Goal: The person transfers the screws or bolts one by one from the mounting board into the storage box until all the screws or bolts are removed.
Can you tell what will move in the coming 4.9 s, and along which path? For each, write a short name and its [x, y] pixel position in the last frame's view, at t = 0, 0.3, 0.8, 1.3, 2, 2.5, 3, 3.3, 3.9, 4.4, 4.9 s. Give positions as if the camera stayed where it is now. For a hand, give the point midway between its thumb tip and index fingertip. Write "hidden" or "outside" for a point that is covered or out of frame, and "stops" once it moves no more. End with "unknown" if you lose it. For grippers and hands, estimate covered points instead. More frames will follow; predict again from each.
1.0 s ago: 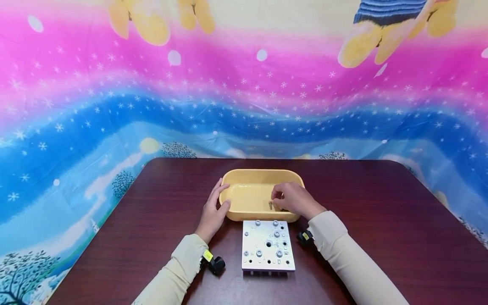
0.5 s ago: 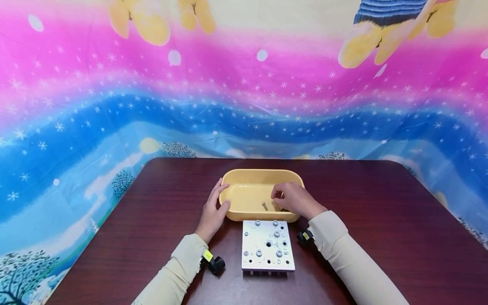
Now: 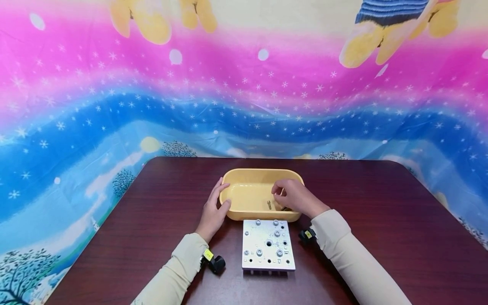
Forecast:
right hand: [277, 197] [276, 195] [266, 207] [253, 229] [249, 254] [247, 257] [247, 257] [246, 255] stops

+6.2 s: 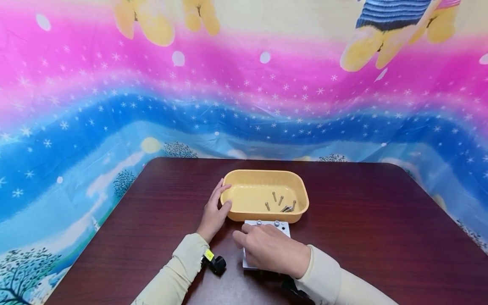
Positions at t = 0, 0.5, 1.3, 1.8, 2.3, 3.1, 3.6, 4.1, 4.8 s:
small silver screw: hidden hidden [249, 237] [253, 228] [259, 219] [271, 203] [276, 200] stops
right hand: [249, 248] [250, 247] [253, 234] [256, 226] [264, 215] [277, 201] [282, 199] stops

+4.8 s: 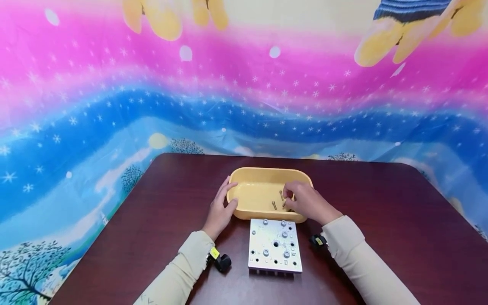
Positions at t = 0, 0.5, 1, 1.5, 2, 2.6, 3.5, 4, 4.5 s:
right hand: [290, 202] [289, 202] [288, 203] [288, 203] [288, 203] [288, 203] [289, 202] [285, 198] [267, 216]

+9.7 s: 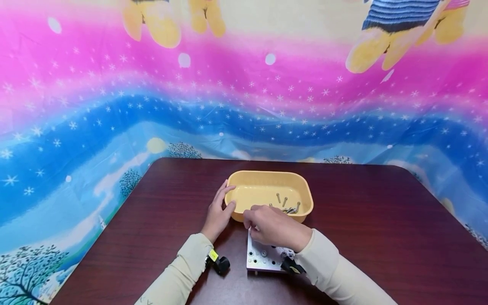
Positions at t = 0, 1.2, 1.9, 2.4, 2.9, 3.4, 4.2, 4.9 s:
small silver screw: [250, 230] [262, 216] [268, 209] [274, 202] [276, 200] [278, 200] [279, 203] [278, 206]
right hand: [253, 230] [266, 211] [272, 203] [278, 198] [280, 196] [282, 196] [283, 197] [282, 200]

